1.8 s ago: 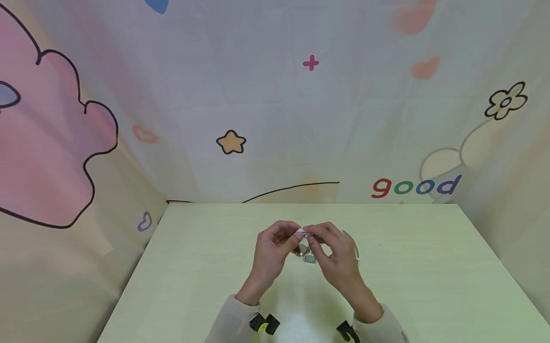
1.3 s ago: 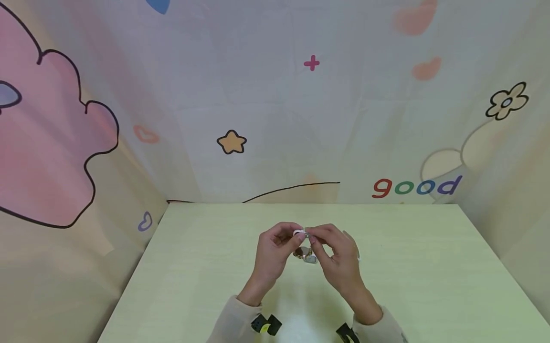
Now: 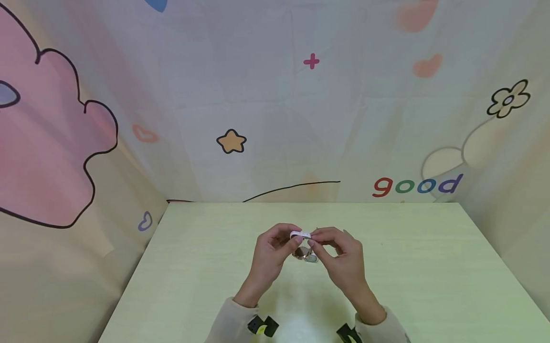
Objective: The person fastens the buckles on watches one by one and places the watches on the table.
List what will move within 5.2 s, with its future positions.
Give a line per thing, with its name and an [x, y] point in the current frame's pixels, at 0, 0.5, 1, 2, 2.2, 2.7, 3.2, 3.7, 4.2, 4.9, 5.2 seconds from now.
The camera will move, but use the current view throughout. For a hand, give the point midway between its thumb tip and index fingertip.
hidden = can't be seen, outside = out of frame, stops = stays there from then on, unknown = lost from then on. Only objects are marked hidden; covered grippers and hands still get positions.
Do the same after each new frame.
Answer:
white-strap watch with rose-gold case: [302, 248] [305, 244] [303, 247] [300, 251] [301, 251] [302, 251] [300, 249] [301, 247] [298, 248] [286, 236] [280, 234]
left hand: [303, 232] [302, 234] [304, 236] [305, 238] [305, 237] [304, 236] [303, 234] [300, 234] [295, 234] [283, 227] [279, 224]
right hand: [312, 237] [313, 232] [309, 235] [307, 240] [307, 238] [310, 239] [308, 237] [311, 236] [304, 237] [293, 224] [289, 220]

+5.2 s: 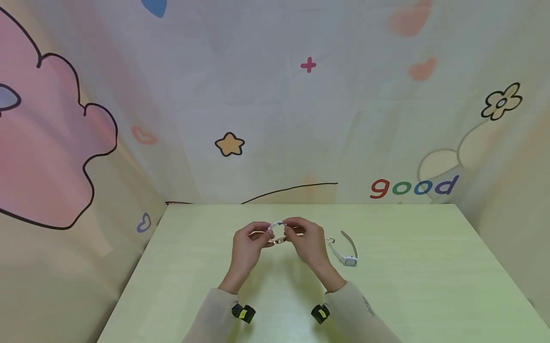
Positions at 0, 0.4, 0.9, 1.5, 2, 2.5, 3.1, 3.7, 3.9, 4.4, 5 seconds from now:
white-strap watch with rose-gold case: [278, 234] [274, 235] [271, 242] [270, 250] [268, 251] stops
left hand: [276, 225] [271, 225] [270, 231] [269, 238] [267, 238] [269, 229] [286, 225] [300, 229] [301, 230] [303, 235] [303, 237]
right hand: [286, 221] [283, 223] [282, 231] [282, 240] [278, 238] [283, 229] [305, 225] [321, 225] [323, 228] [321, 235] [322, 237]

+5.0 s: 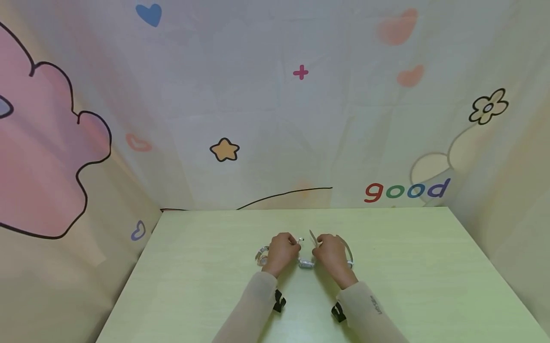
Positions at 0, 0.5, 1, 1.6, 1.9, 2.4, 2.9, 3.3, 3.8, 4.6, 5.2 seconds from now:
white-strap watch with white rectangular case: [307, 261] [306, 258] [302, 255] [301, 253] [301, 249] [297, 247] [295, 246] [295, 247] [292, 255] [291, 250] [288, 251]
left hand: [298, 241] [301, 232] [300, 228] [300, 223] stops
right hand: [318, 241] [317, 235] [312, 231] [314, 230] [316, 228] [313, 230] [310, 235] [310, 234] [307, 237] [307, 239] [305, 242]

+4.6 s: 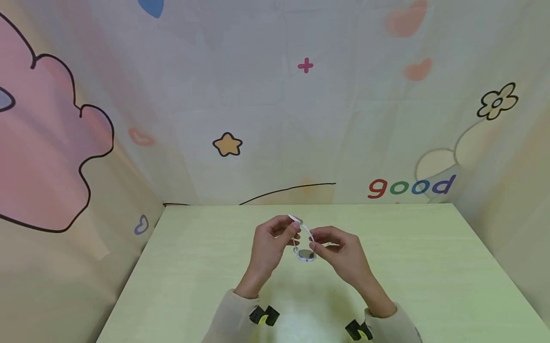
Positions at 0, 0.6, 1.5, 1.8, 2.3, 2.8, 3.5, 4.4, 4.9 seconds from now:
left hand: [301, 220] [301, 220] [307, 223] [309, 225] [310, 227] [309, 227] [308, 228] [312, 234] [312, 234]

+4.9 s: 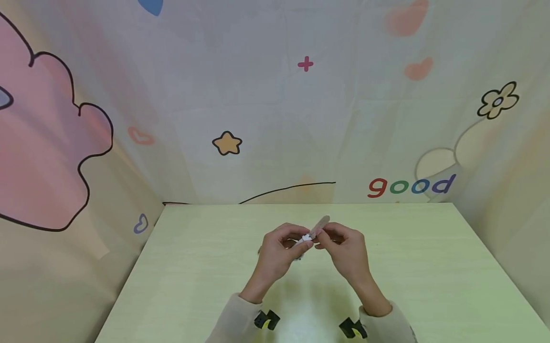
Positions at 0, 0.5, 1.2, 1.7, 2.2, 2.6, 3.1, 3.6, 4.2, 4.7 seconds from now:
white-strap watch with white rectangular case: [305, 241] [306, 239] [303, 243] [300, 246] [300, 249] [299, 253] [303, 255] [312, 247] stops
right hand: [315, 227] [315, 227] [312, 230] [309, 232] [308, 234] [308, 237] [309, 237] [315, 228] stops

